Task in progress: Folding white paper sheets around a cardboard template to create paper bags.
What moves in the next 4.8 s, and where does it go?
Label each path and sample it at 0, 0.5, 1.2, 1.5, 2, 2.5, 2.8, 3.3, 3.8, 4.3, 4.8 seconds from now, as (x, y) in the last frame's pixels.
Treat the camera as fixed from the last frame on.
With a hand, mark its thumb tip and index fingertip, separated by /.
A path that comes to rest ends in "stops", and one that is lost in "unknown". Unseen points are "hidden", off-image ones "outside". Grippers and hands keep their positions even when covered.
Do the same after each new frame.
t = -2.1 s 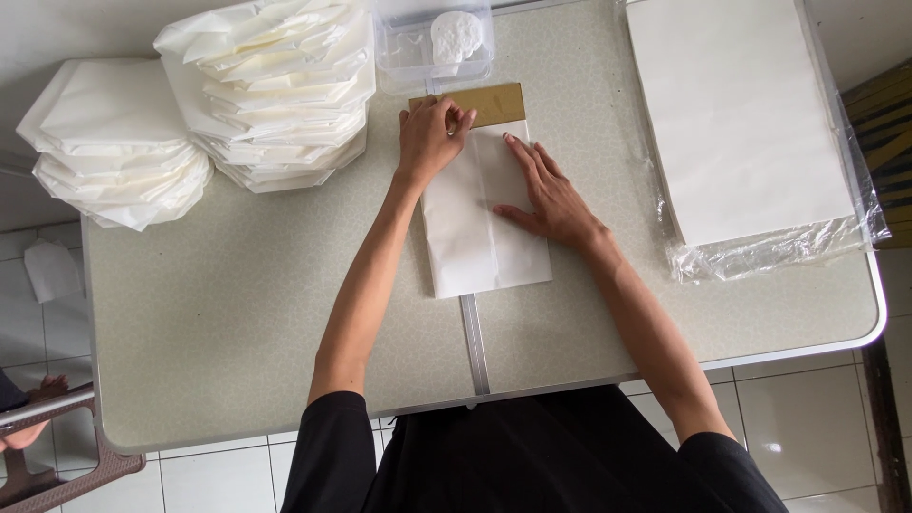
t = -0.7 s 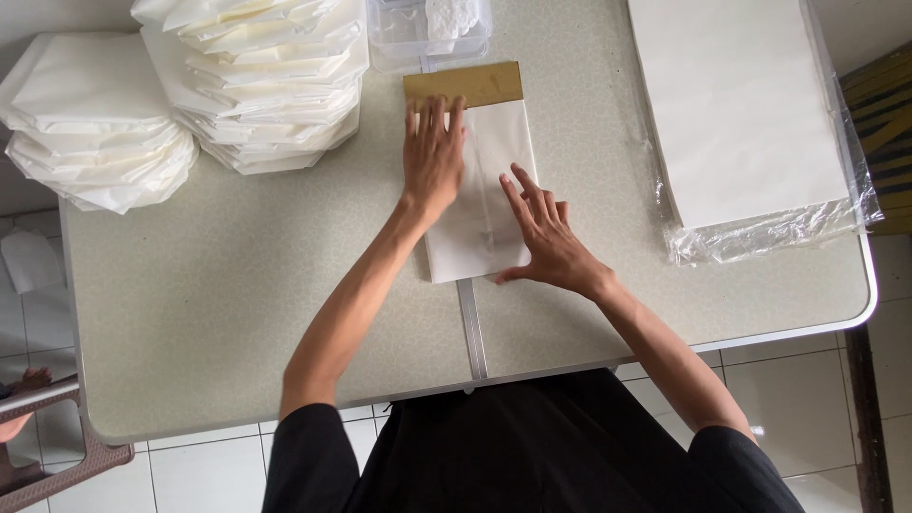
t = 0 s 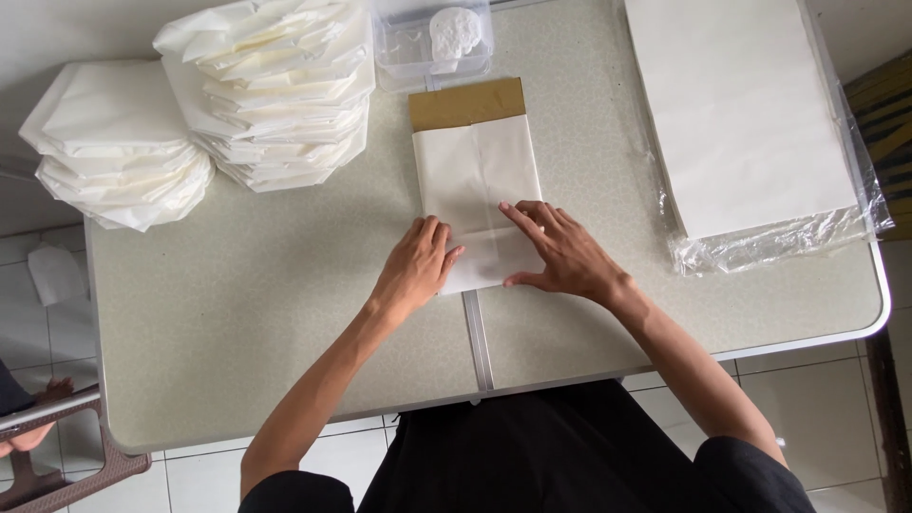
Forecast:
left hand: (460, 250)/(446, 243) (457, 296)/(444, 245) (465, 285)/(452, 242) (475, 281)/(485, 254) (493, 280)/(500, 266) (503, 283)/(503, 271) (503, 282)/(505, 271) (499, 282)/(501, 271) (497, 282)/(497, 276) (496, 279)/(496, 278) (491, 277)/(496, 272)
right hand: (504, 288)/(500, 203) (523, 282)/(504, 231) (505, 286)/(493, 220) (510, 285)/(495, 221) (515, 279)/(502, 214) (513, 286)/(501, 212) (508, 297)/(496, 222) (508, 300)/(501, 218) (509, 299)/(500, 214) (509, 251)/(493, 190) (522, 240)/(504, 191)

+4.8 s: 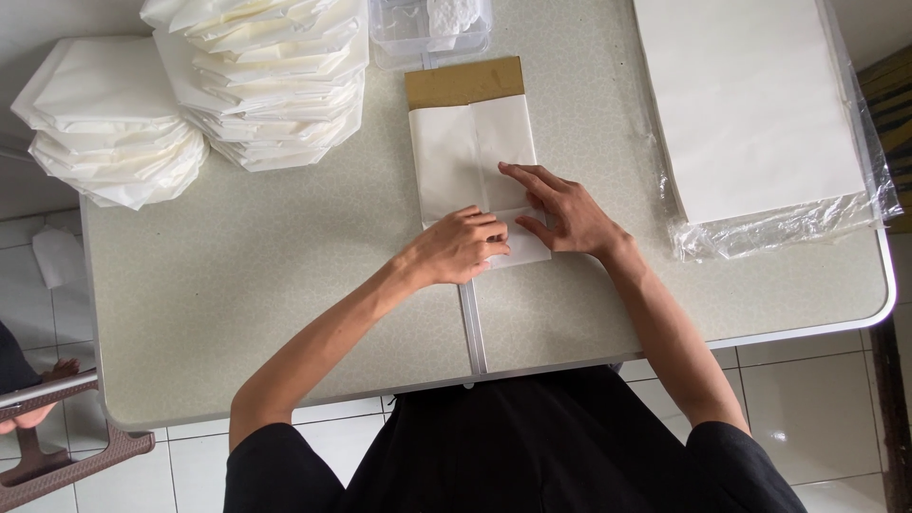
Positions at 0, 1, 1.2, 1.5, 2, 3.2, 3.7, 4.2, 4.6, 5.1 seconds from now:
left hand: (489, 259)/(494, 253) (500, 250)/(501, 249) (497, 249)/(500, 250) (489, 256)/(495, 248) (492, 253)/(489, 252) (465, 215)/(476, 203) (460, 189)/(477, 191) (484, 235)/(480, 204) (468, 263)/(476, 247) (478, 264)/(475, 265)
right hand: (521, 220)/(502, 169) (507, 264)/(486, 181) (510, 262)/(487, 182) (513, 261)/(486, 184) (511, 264)/(485, 186) (498, 230)/(477, 242) (496, 242)/(481, 246) (504, 273)/(480, 230) (505, 273)/(502, 256) (502, 269)/(501, 260)

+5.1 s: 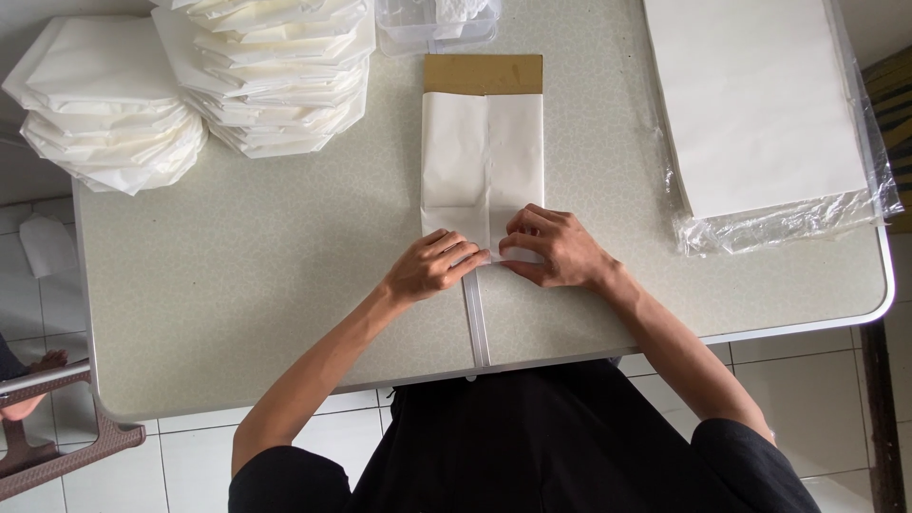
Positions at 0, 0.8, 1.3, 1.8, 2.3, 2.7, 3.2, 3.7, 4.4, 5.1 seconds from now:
white paper sheet (bag): (483, 178) (484, 179) (484, 178) (485, 175) (481, 171) (480, 171) (480, 159) (479, 154) stops
left hand: (481, 257)/(478, 257) (486, 260)/(481, 262) (495, 239)/(495, 238) (484, 220)/(478, 208) (520, 258)/(488, 212) (494, 220)/(488, 210) (496, 193)/(492, 190) (491, 175)/(495, 165) (502, 204)/(507, 174) (506, 176)/(512, 176)
right hand: (505, 262)/(505, 253) (503, 226)/(486, 195) (494, 249)/(489, 199) (515, 260)/(477, 188) (522, 249)/(486, 172) (524, 213)/(492, 145) (510, 202)/(499, 142) (509, 203)/(501, 141) (507, 200)/(505, 139) (496, 229)/(501, 138)

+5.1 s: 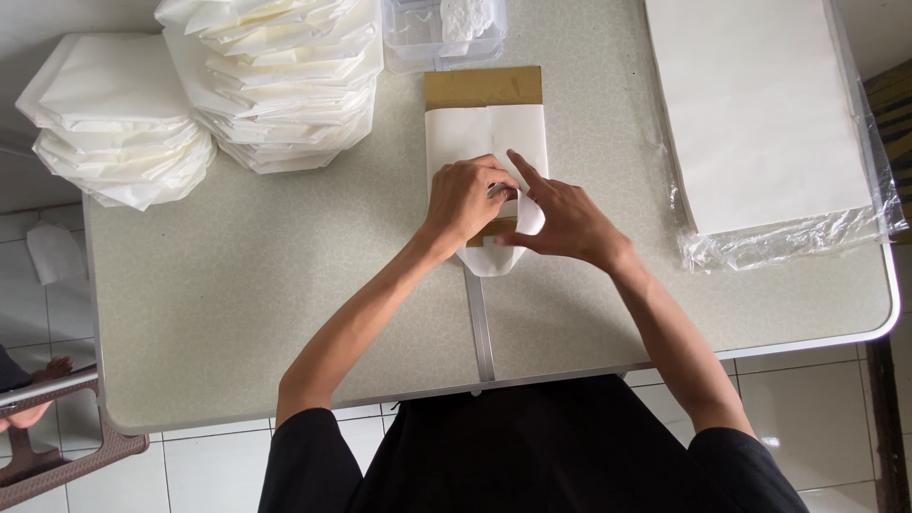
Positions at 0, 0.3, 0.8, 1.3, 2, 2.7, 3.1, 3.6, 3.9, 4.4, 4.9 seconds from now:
left hand: (509, 192)/(515, 192) (511, 188)/(515, 188) (489, 216)/(472, 213) (457, 250)/(452, 225) (441, 251)/(462, 213) (466, 203)/(449, 169) (485, 180)/(462, 126) (511, 168)/(499, 127) (522, 173)/(498, 110) (518, 158)/(496, 100) (518, 159)/(493, 101)
right hand: (500, 244)/(504, 155) (531, 223)/(518, 167) (530, 220)/(519, 182) (540, 225)/(522, 189) (537, 213)/(529, 168) (526, 197)/(539, 144) (505, 181)/(546, 104) (503, 170)/(550, 88) (493, 158)/(552, 70) (515, 184)/(543, 94) (543, 203)/(550, 132)

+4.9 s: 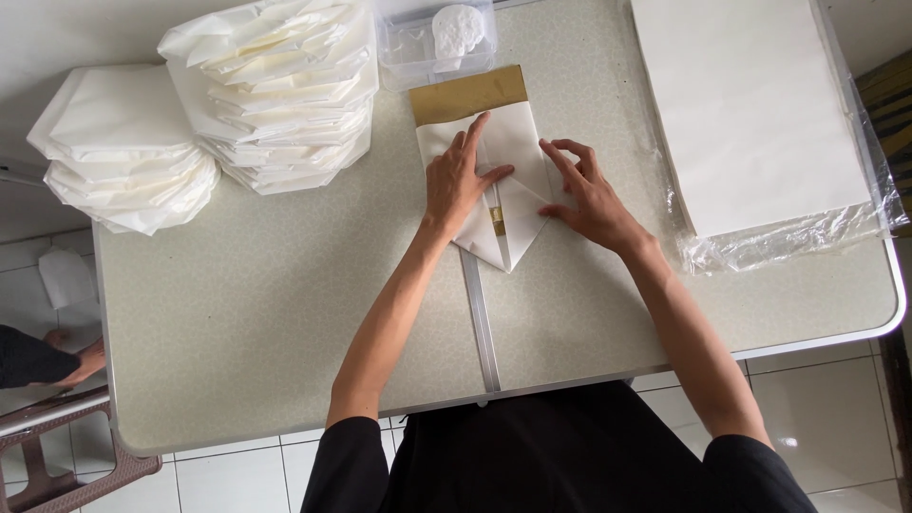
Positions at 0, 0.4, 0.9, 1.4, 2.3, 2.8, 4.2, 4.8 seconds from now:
left hand: (514, 170)/(487, 114) (512, 168)/(485, 113) (512, 169)/(483, 112) (487, 168)/(483, 135) (474, 199)/(459, 148) (472, 195)/(443, 133) (486, 157)/(439, 111) (463, 172)/(448, 132)
right hand: (540, 213)/(543, 143) (539, 216)/(550, 144) (507, 267)/(515, 175) (505, 276)/(506, 188) (455, 255)/(462, 146) (484, 284)/(465, 170) (436, 214)/(468, 119) (472, 163)/(519, 68)

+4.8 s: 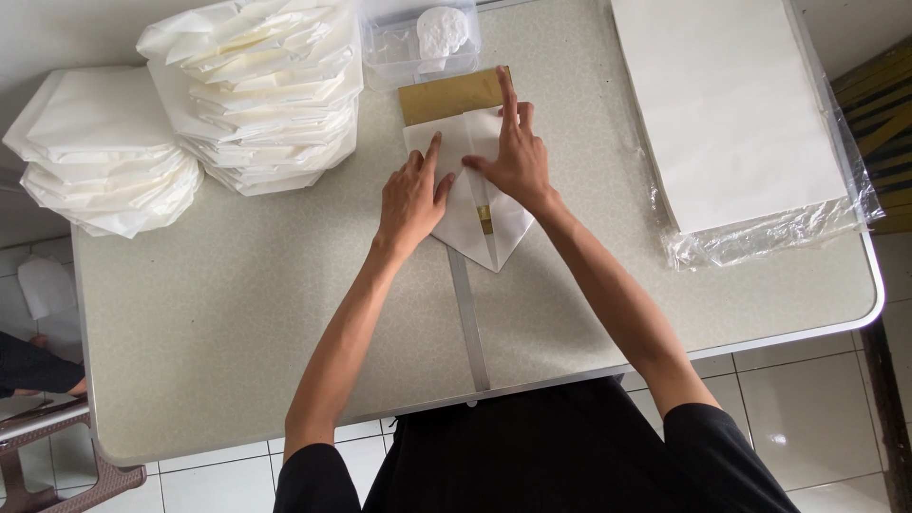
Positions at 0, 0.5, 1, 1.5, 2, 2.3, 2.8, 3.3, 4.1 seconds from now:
left hand: (453, 173)/(436, 134) (457, 201)/(455, 193) (458, 199)/(458, 188) (458, 205)/(463, 200) (467, 220)/(463, 217) (464, 207)/(453, 224) (458, 206)/(446, 198) (454, 212)/(470, 196) (499, 276)/(494, 272)
right hand: (461, 165)/(506, 70) (507, 192)/(506, 156) (510, 194)/(504, 183) (513, 201)/(506, 193) (517, 210)/(507, 206) (513, 211)/(504, 210) (508, 206)/(498, 176) (508, 202)/(494, 192) (493, 220)/(492, 207)

